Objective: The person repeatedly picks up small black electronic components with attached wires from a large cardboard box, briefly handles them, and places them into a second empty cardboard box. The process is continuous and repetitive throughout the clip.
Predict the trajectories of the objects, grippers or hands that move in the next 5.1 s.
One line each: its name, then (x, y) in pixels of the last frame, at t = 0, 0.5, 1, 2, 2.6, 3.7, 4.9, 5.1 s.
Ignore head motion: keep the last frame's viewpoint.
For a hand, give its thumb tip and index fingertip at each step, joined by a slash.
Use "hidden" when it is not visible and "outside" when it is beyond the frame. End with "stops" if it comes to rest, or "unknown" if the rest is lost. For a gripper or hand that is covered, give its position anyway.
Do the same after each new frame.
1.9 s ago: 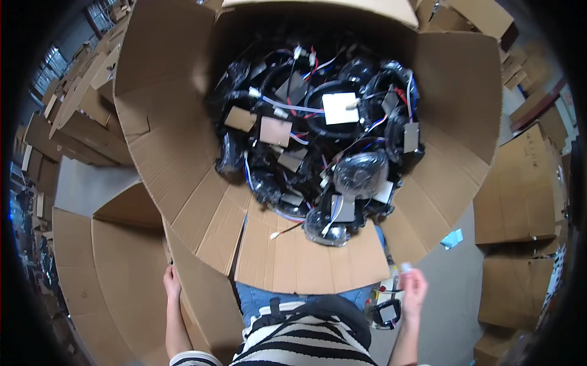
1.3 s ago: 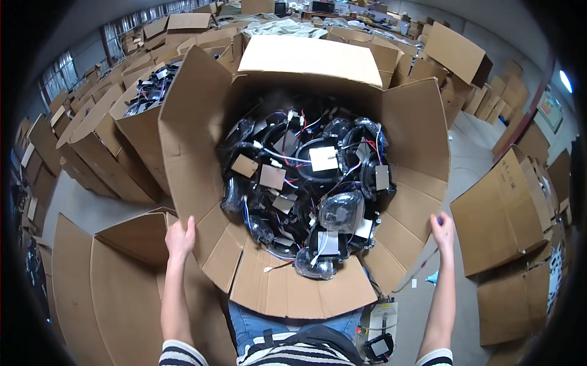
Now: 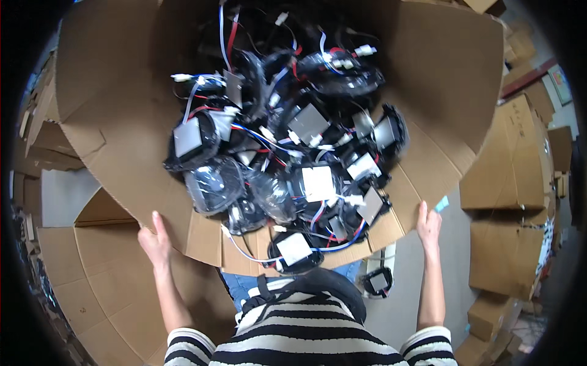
large cardboard box of lamps: (284, 124) (287, 160) (283, 152) (283, 140) (281, 149) (279, 158) stops
test cable with white plug: hidden hidden (305, 289) (412, 261) (448, 176) (416, 252) (320, 301) (317, 301)
black lamp with wires: (295, 251) (295, 251) (295, 251) (295, 251) (295, 251) (305, 246) (261, 236) (257, 239)
left hand: (155, 213)/(158, 222) (140, 194)/(143, 199) (141, 197)/(144, 203) (146, 203)/(148, 212) (147, 195)/(145, 202) (336, 256)/(330, 244) (268, 305)/(299, 248) (263, 284)/(302, 260)
right hand: (423, 203)/(424, 215) (425, 194)/(425, 204) (302, 297)/(309, 288) (406, 263)/(404, 263) (435, 169)/(439, 180) (411, 256)/(411, 253) (328, 305)/(323, 300) (327, 304)/(322, 299)

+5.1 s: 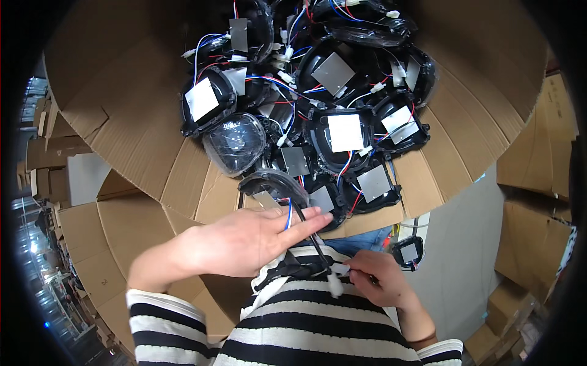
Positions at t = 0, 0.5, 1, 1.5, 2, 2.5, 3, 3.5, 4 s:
test cable with white plug: (340, 269) (343, 274) (341, 266) (315, 285) (289, 300) (300, 271) (289, 286) (300, 274) (298, 275)
black lamp with wires: (273, 190) (290, 189) (274, 203) (274, 209) (270, 221) (265, 232) (266, 232) (265, 231) (263, 227)
left hand: (275, 244)/(323, 214) (315, 214)/(314, 210) (297, 268)/(297, 269) (285, 288)/(285, 288) (272, 301)/(268, 301) (250, 277)/(259, 272) (253, 283)/(257, 276) (263, 284)/(267, 278) (255, 278)/(260, 272)
right hand: (352, 273)/(346, 266) (354, 278)/(350, 272) (353, 267)/(352, 264) (327, 288)/(330, 285) (302, 304)/(307, 300) (314, 278)/(305, 270) (298, 286)/(296, 280) (310, 278)/(313, 273) (311, 276)/(313, 273)

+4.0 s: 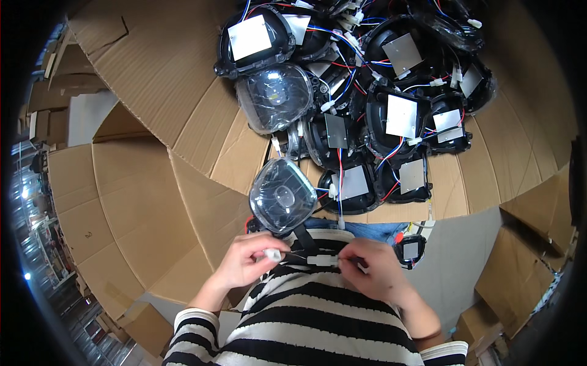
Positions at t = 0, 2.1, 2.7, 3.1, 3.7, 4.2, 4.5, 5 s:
test cable with white plug: (330, 262) (407, 231) (361, 260) (319, 271) (299, 278) (296, 247) (300, 240) (357, 268)
black lamp with wires: (283, 196) (212, 228) (212, 228) (212, 228) (212, 228) hidden hidden hidden
black lamp with wires: (331, 137) (337, 161) (284, 200) (274, 197) (267, 191) (275, 187) (279, 188) (282, 187)
left hand: (276, 257)/(283, 250) (355, 111)/(355, 115) (280, 220)/(280, 219) (242, 211)/(254, 215) (258, 229)/(269, 215) (268, 235)/(275, 215) (276, 235)/(284, 217) (282, 269)/(292, 258)
right hand: (344, 264)/(347, 261) (416, 233)/(417, 236) (369, 263)/(371, 261) (328, 274)/(330, 271) (310, 277)/(308, 271) (306, 250)/(309, 247) (312, 245)/(315, 243) (365, 270)/(369, 267)

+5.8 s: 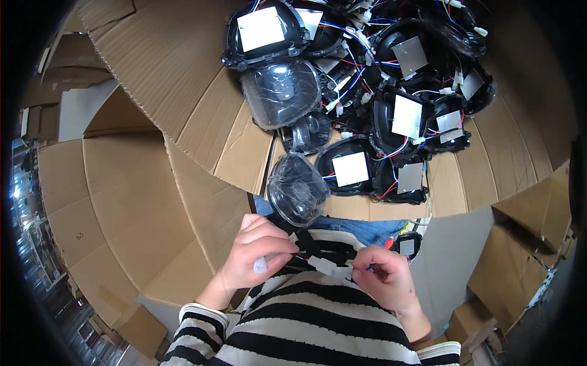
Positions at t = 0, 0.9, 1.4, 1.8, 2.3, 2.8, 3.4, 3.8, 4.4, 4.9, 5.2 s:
test cable with white plug: (343, 272) (396, 258) (378, 257) (376, 256) (364, 260) (393, 271) (363, 281) (406, 261) (412, 281) (402, 274) (429, 270)
black lamp with wires: (297, 189) (176, 222) hidden hidden hidden hidden hidden hidden hidden hidden hidden
black lamp with wires: (348, 167) (348, 167) (348, 167) (348, 167) (346, 164) (331, 174) (344, 196) (350, 194) (365, 187) (349, 186) (329, 225)
left hand: (288, 255)/(293, 249) (45, 290)/(47, 285) (169, 187)/(170, 183) (304, 180)/(307, 184) (293, 161)/(306, 155) (336, 236)/(358, 206) (337, 295)/(314, 283) (347, 267)/(356, 261) (348, 252)/(343, 256) (351, 260)/(345, 267) (144, 315)/(161, 306)
right hand: (351, 274)/(353, 272) (399, 260)/(401, 259) (388, 261)/(390, 259) (384, 260)/(386, 257) (376, 264)/(377, 259) (396, 271)/(398, 266) (377, 280)/(380, 277) (413, 264)/(417, 260) (421, 279)/(430, 273) (414, 277)/(420, 272) (429, 270)/(434, 265)

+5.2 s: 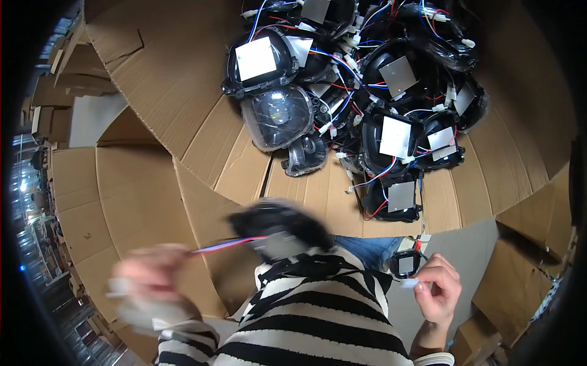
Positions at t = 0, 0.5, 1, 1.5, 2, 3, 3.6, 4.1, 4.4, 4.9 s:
test cable with white plug: (409, 284) (381, 280) (376, 283) (374, 277) (352, 284) (342, 292) (401, 298) (383, 300) (377, 291) (377, 292)
black lamp with wires: (391, 140) (391, 140) (392, 136) (370, 188) (305, 202) (327, 224) (332, 216) (329, 201) (329, 205) (318, 204)
left hand: (142, 297)/(158, 292) (171, 184)/(173, 182) (380, 172)/(385, 167) (352, 181)/(355, 181) (295, 219)/(316, 198) (313, 304)/(303, 290) (317, 266)/(331, 260) (314, 267)/(317, 267) (321, 272)/(321, 271) (316, 284)/(320, 279)
right hand: (409, 284)/(414, 279) (391, 283)/(395, 281) (385, 285)/(389, 282) (383, 282)/(387, 279) (353, 289)/(354, 284) (357, 292)/(362, 288) (409, 295)/(412, 291) (393, 299)/(399, 291) (390, 294)/(393, 290) (392, 293)/(394, 288)

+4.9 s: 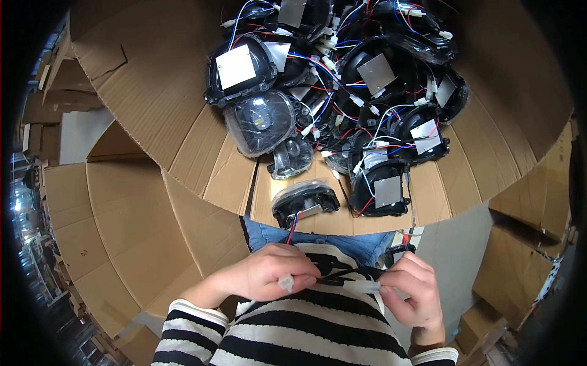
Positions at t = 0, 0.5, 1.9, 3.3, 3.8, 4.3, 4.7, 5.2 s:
test cable with white plug: (370, 287) (373, 276) (357, 261) (325, 268) (341, 258) (352, 306) (344, 290) (352, 258)
black lamp with wires: (305, 203) (147, 222) hidden hidden hidden hidden hidden hidden
black lamp with wires: (240, 70) (240, 70) (297, 146) (285, 197) (291, 205) (301, 207) (300, 207) (299, 202)
left hand: (309, 282)/(313, 277) (94, 227)/(100, 222) (279, 127)/(284, 128) (293, 262)/(309, 244) (309, 264)/(323, 232) (305, 263)/(334, 238) (306, 260)/(332, 233) (297, 245)/(321, 220)
right hand: (385, 287)/(387, 282) (384, 277)/(386, 275) (367, 269)/(364, 265) (334, 269)/(330, 272) (350, 260)/(347, 262) (366, 306)/(365, 299) (356, 289)/(359, 288) (364, 263)/(365, 262)

